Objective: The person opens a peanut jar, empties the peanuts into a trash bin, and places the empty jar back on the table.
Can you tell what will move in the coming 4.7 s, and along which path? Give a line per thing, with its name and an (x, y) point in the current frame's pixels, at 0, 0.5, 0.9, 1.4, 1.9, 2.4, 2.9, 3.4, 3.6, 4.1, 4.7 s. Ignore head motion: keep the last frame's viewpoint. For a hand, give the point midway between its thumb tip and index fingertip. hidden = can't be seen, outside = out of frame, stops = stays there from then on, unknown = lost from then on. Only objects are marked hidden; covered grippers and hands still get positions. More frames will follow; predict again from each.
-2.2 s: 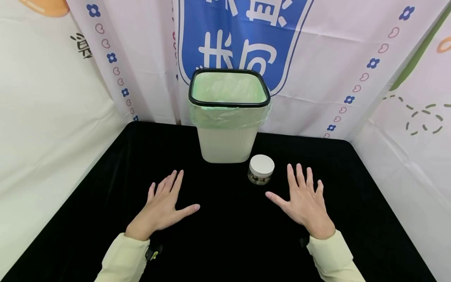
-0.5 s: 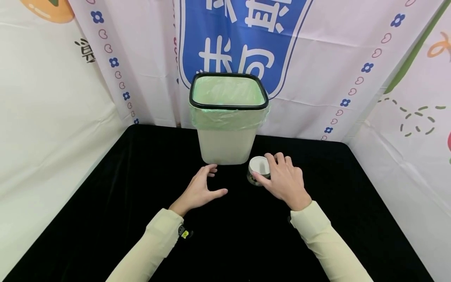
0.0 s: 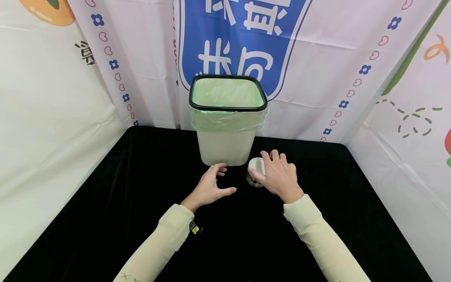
clear peanut jar: (256, 178) (256, 178) (256, 178) (254, 178) (249, 176) (243, 173) (240, 171) (239, 171) (238, 171) stops
white round jar lid: (258, 167) (258, 167) (258, 167) (256, 166) (251, 163) (245, 161) (240, 160) (238, 160) (237, 161) (237, 162) (233, 164)
left hand: (225, 175) (232, 175) (236, 174) (240, 174) (243, 173) (244, 169) (241, 167) (240, 166) stops
right hand: (250, 160) (245, 160) (243, 164) (245, 164) (242, 162) (236, 159) (231, 158) (229, 158) (228, 159) (226, 160) (223, 161)

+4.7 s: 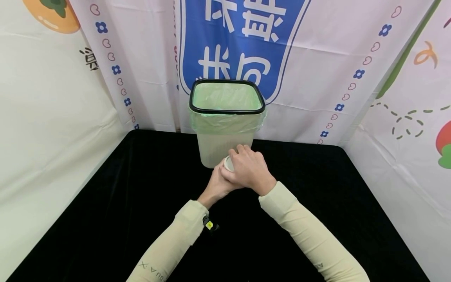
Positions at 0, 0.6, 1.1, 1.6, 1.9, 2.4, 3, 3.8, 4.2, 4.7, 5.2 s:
clear peanut jar: (234, 172) (233, 173) (231, 173) (229, 174) (228, 175) (227, 176) (227, 178) (227, 179) (227, 177) stops
white round jar lid: (233, 164) (231, 165) (229, 166) (228, 167) (227, 168) (226, 171) (226, 173) (227, 175) (226, 172) (228, 168) (228, 167)
left hand: (236, 167) (235, 168) (234, 169) (233, 170) (232, 171) (232, 174) (232, 177) (231, 179) (232, 174) stops
right hand: (222, 162) (221, 163) (219, 165) (216, 166) (215, 167) (214, 171) (213, 173) (211, 177) (210, 172) (218, 164) (218, 165)

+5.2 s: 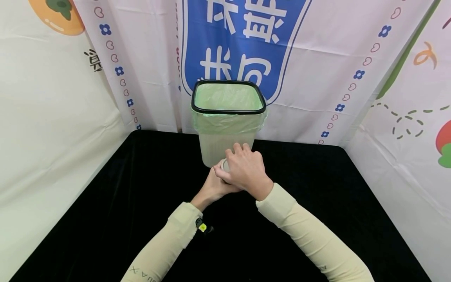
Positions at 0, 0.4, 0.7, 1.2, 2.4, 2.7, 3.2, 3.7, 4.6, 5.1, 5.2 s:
right hand: (220, 164) (220, 165) (217, 164) (217, 165) (211, 168) (210, 169) (210, 162) (215, 159) (216, 163) (212, 163) (211, 163)

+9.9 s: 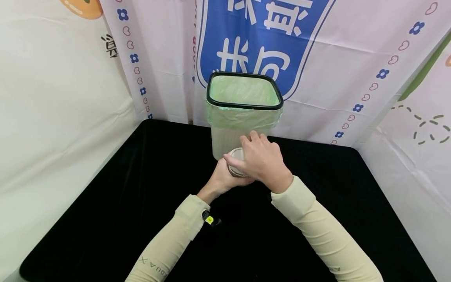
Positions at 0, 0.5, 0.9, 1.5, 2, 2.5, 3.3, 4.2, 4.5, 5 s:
white round jar lid: (239, 158) (238, 157) (238, 157) (238, 156) (238, 156) (239, 154) (249, 147) (264, 150) (267, 155) (269, 166)
right hand: (229, 151) (229, 155) (230, 157) (227, 157) (225, 157) (225, 155) (235, 148) (251, 150) (255, 155) (257, 166)

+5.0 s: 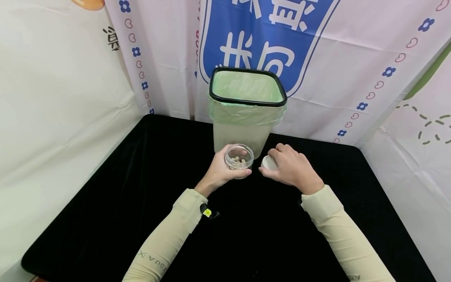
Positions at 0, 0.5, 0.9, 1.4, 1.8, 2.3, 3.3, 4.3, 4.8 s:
clear peanut jar: (239, 159) (239, 158) (238, 158) (239, 158) (239, 158) (239, 158) (236, 156) (223, 150) (212, 145)
white round jar lid: (271, 164) (272, 173) (273, 178) (274, 181) (276, 184) (276, 185) (277, 184) (281, 187) (281, 187)
left hand: (241, 159) (241, 159) (240, 159) (241, 158) (241, 158) (241, 159) (239, 157) (225, 149) (213, 144)
right hand: (259, 163) (260, 173) (262, 179) (264, 183) (265, 185) (264, 184) (263, 182) (266, 163) (270, 149)

